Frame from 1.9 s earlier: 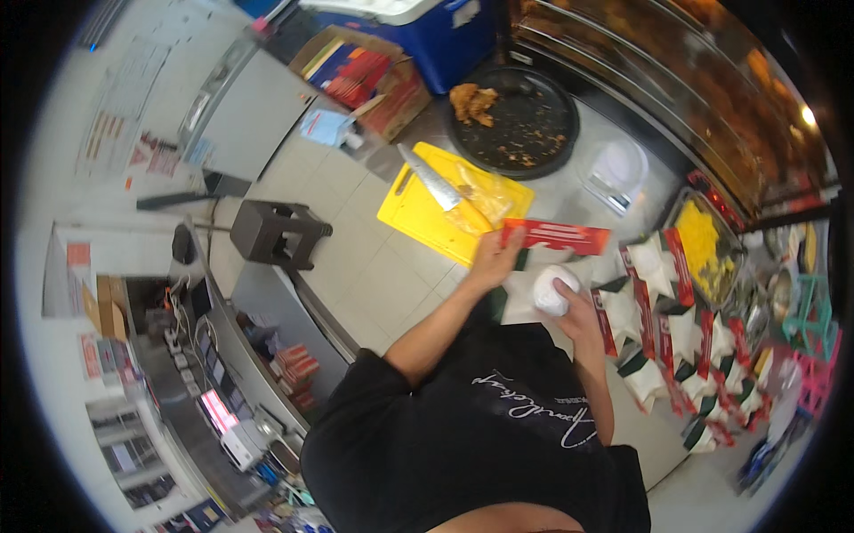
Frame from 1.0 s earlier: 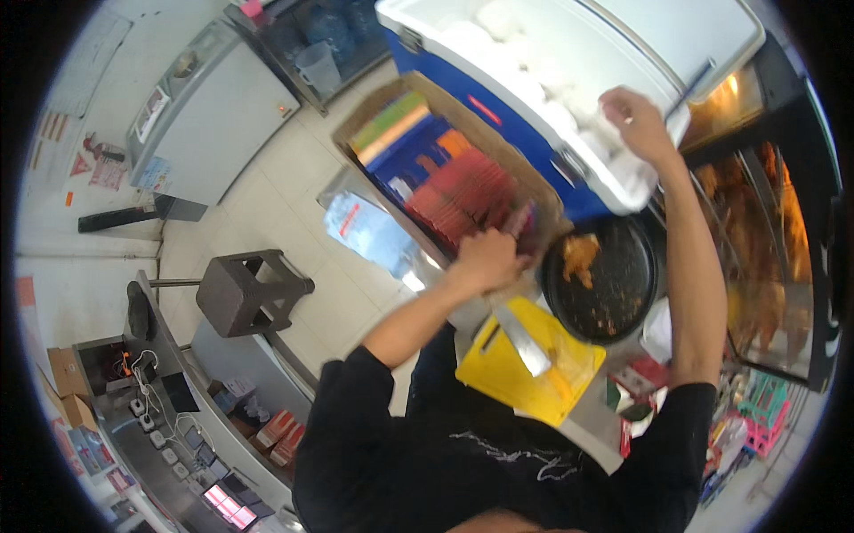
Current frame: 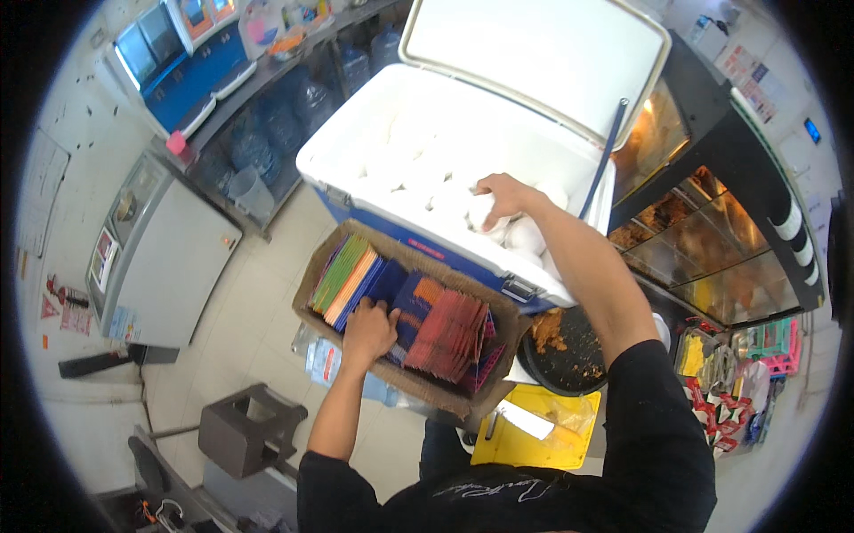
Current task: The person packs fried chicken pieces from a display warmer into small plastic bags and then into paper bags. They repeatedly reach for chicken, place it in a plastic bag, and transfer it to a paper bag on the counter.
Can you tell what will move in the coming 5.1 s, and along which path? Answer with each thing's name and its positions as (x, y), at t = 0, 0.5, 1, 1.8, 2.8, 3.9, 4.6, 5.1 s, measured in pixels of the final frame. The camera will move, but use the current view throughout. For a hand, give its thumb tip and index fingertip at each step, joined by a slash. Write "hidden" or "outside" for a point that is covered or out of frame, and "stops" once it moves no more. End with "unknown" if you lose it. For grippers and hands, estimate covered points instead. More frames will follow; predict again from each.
white wrapped rice ball: (486, 211) (618, 100) (616, 164) (604, 474) (599, 491) (595, 432) hidden hidden
blue paper food box: (378, 293) (389, 300) (395, 297) (593, 450) (615, 484) (610, 436) (620, 426) (636, 432)
blue cooler lid: (536, 56) (534, 41) (530, 34) (484, 162) stops
left hand: (394, 314)/(379, 309) (395, 329)/(390, 317) (375, 314)/(372, 311) (549, 466)/(554, 452) (605, 488)/(613, 478) (631, 398)/(636, 380) (565, 417)/(549, 414) (595, 444)/(589, 437)
right hand: (487, 227)/(476, 191) (615, 79)/(621, 89) (602, 160)/(617, 150) (600, 492)/(608, 465) (600, 507)/(599, 491) (588, 436)/(607, 424) (595, 443)/(616, 422) (597, 444)/(587, 434)

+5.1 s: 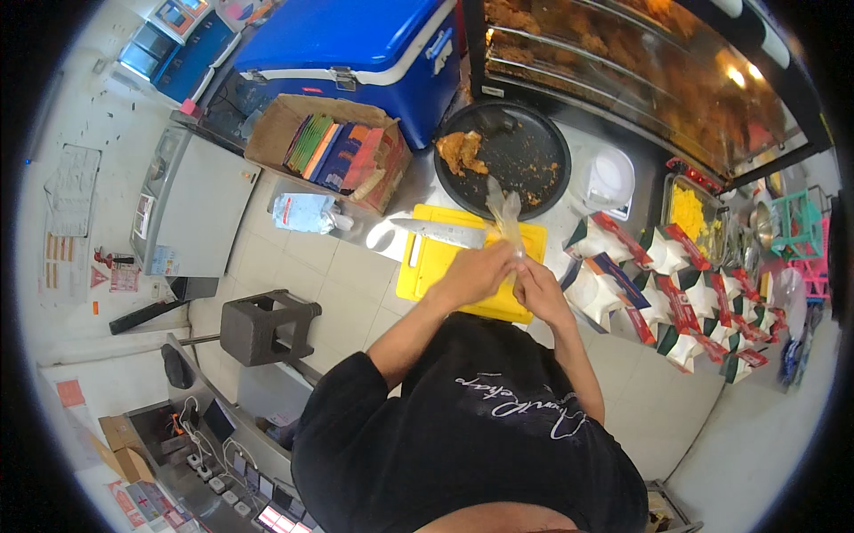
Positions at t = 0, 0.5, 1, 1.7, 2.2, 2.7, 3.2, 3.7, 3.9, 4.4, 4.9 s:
large fried chicken piece: (468, 152) (468, 152) (468, 152) (468, 152) (484, 168) (493, 171) stops
left hand: (514, 266)/(508, 259) (487, 266)/(480, 264) (519, 263)/(517, 252) (504, 258)/(499, 253) (430, 305)/(426, 308) (545, 370)/(526, 370) (688, 424)/(675, 421) (765, 400)/(761, 401) (795, 356)/(795, 356) (786, 320)/(786, 317) (784, 320)/(784, 315)
right hand: (520, 269)/(510, 259) (514, 268)/(515, 266) (532, 233)/(523, 214) (477, 166)/(487, 153) (463, 180)/(475, 156) (533, 284)/(554, 247) (702, 447)/(700, 442) (663, 456)/(659, 456) (675, 451)/(670, 449) (713, 434)/(707, 431) (710, 431)/(705, 430)

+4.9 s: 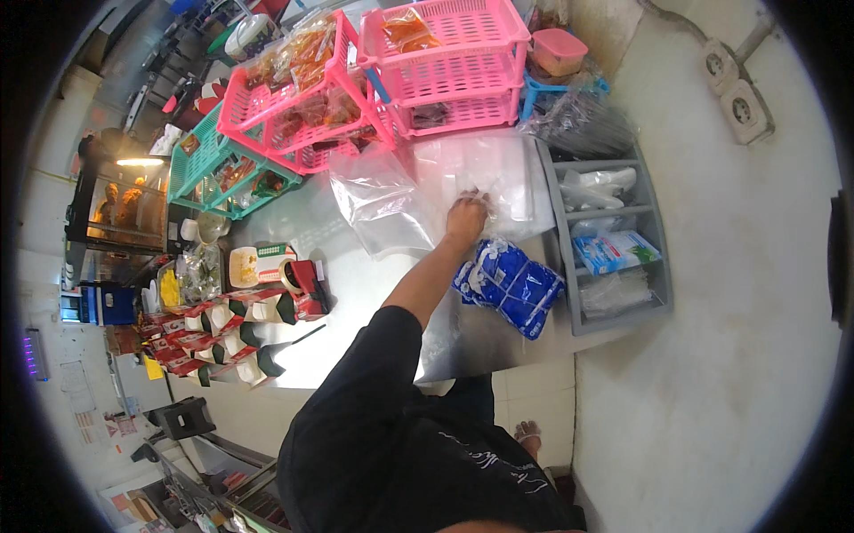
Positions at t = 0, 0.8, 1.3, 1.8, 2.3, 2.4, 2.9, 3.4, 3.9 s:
clear plastic bag: (476, 187) (357, 391) (243, 435) (198, 434) (176, 426) (174, 428) (147, 385) (146, 367) (144, 367)
left hand: (484, 212)/(485, 204) (382, 432)/(385, 406) (256, 438)/(257, 432) (204, 442)/(211, 437) (186, 429)/(188, 428) (176, 422)/(180, 419) (155, 408)/(153, 409) (152, 377)/(152, 379) (146, 368)/(148, 369)
right hand: (525, 421)/(520, 418) (374, 380)/(370, 368) (236, 430)/(239, 425) (185, 421)/(188, 421) (177, 430)/(180, 418) (174, 433)/(179, 424) (150, 366)/(151, 364) (153, 336)/(152, 332) (129, 335)/(130, 328)

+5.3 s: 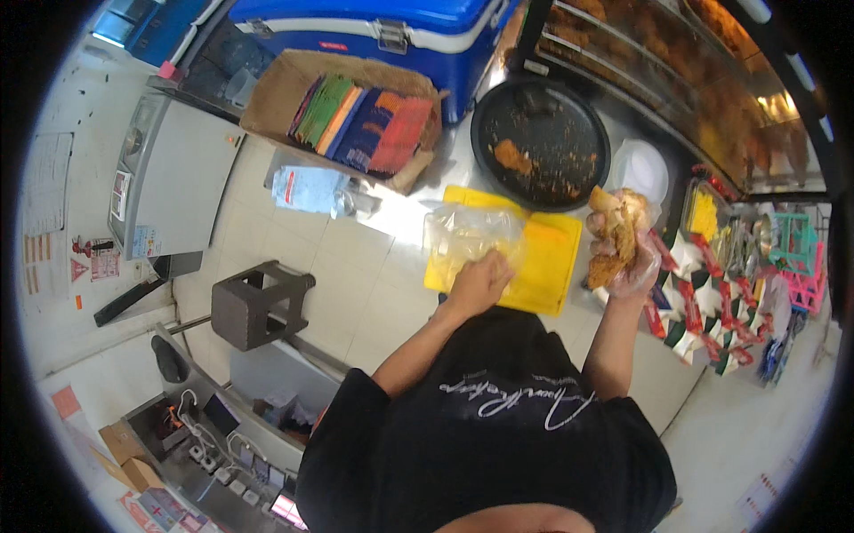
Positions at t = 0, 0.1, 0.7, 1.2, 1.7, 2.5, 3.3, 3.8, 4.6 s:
clear plastic bag: (474, 237) (486, 245) (481, 237) (470, 233) (468, 239) (460, 168) (449, 171) (459, 159) (460, 170)
large fried chicken piece: (615, 236) (610, 247) (468, 242) (464, 234) (462, 234) (453, 177) (441, 177) stops
small fried chicken piece: (512, 157) (512, 157) (512, 157) (501, 152) (497, 184) hidden hidden hidden hidden
sliding glass warmer door: (607, 53) (607, 53) (607, 53) (607, 53) (607, 53) (607, 53) (725, 94) (739, 98) (739, 98)
fried chicken piece: hidden hidden hidden hidden hidden hidden outside outside (557, 154)
left hand: (503, 265)/(502, 263) (510, 251)/(511, 254) (448, 228)/(461, 226) (438, 237)/(418, 234) (422, 229)/(431, 236) (444, 202)/(433, 187) (513, 190)/(527, 170) (459, 196)/(454, 180) outside
right hand: (642, 226)/(620, 183) (634, 236)/(612, 201) (471, 220)/(462, 222) (502, 148)/(508, 136) (491, 196)/(490, 165) (478, 164)/(490, 151) (629, 57)/(645, 62) outside (600, 51)/(610, 43)

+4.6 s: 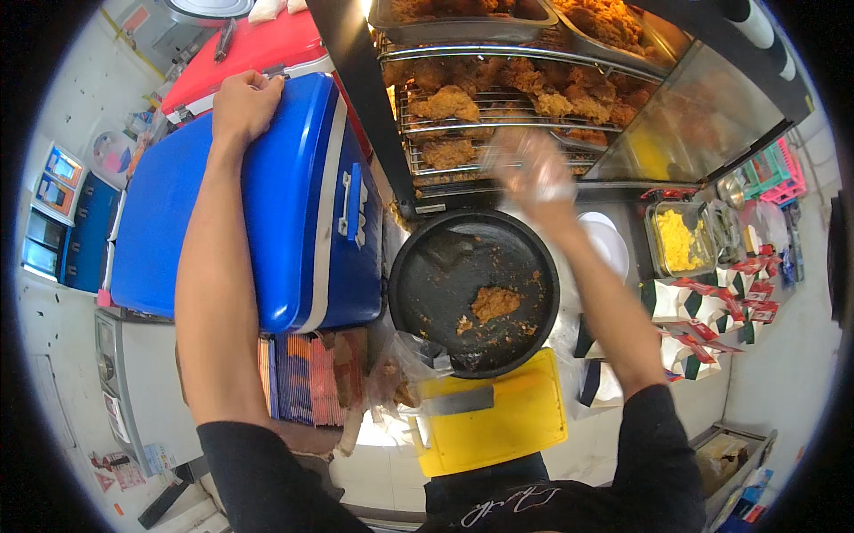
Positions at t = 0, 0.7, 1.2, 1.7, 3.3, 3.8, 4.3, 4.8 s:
fried chicken piece: hidden (475, 64) (462, 287) stops
fried chicken piece: hidden hidden hidden (561, 65) (490, 269) stops
fried chicken piece: hidden hidden hidden (432, 71) hidden (414, 71) (431, 210) (437, 287)
left hand: (280, 76)/(267, 96) (284, 65)/(279, 77) (273, 69)/(271, 78) (277, 67)/(276, 78) (278, 65)/(277, 73) (283, 76)/(278, 88) stops
right hand: (494, 161)/(502, 139) (468, 55)/(462, 36) (481, 226)/(465, 195) (563, 86)/(561, 69) (508, 257)/(510, 233) (395, 53)/(402, 50) (446, 229)/(441, 213) (590, 104)/(590, 88)

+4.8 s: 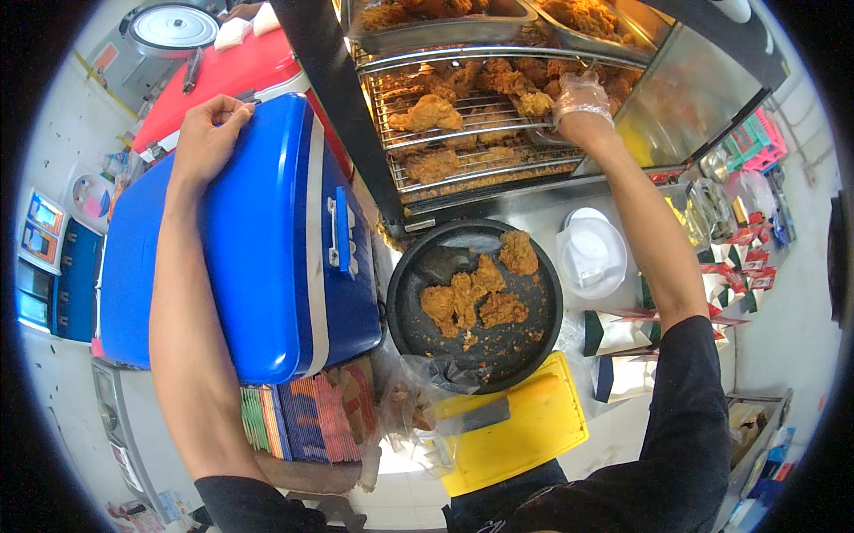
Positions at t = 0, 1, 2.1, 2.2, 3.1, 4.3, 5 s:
fried chicken piece: (580, 93) (563, 84) (462, 354) stops
dark stone pestle: (446, 263) (446, 263) (451, 251) (448, 251) (439, 260) (522, 221) (493, 221)
left hand: (247, 109)/(245, 117) (235, 102)/(230, 115) (262, 90)/(259, 100) (259, 94)/(258, 104) (253, 98)/(251, 108) (253, 102)/(252, 108) (237, 99)/(239, 105)
right hand: (566, 99)/(564, 83) (555, 87)/(562, 70) (469, 258)/(457, 240) (458, 255)/(456, 234) (439, 238)/(437, 233) (539, 213)/(538, 196) (506, 200)/(504, 183)

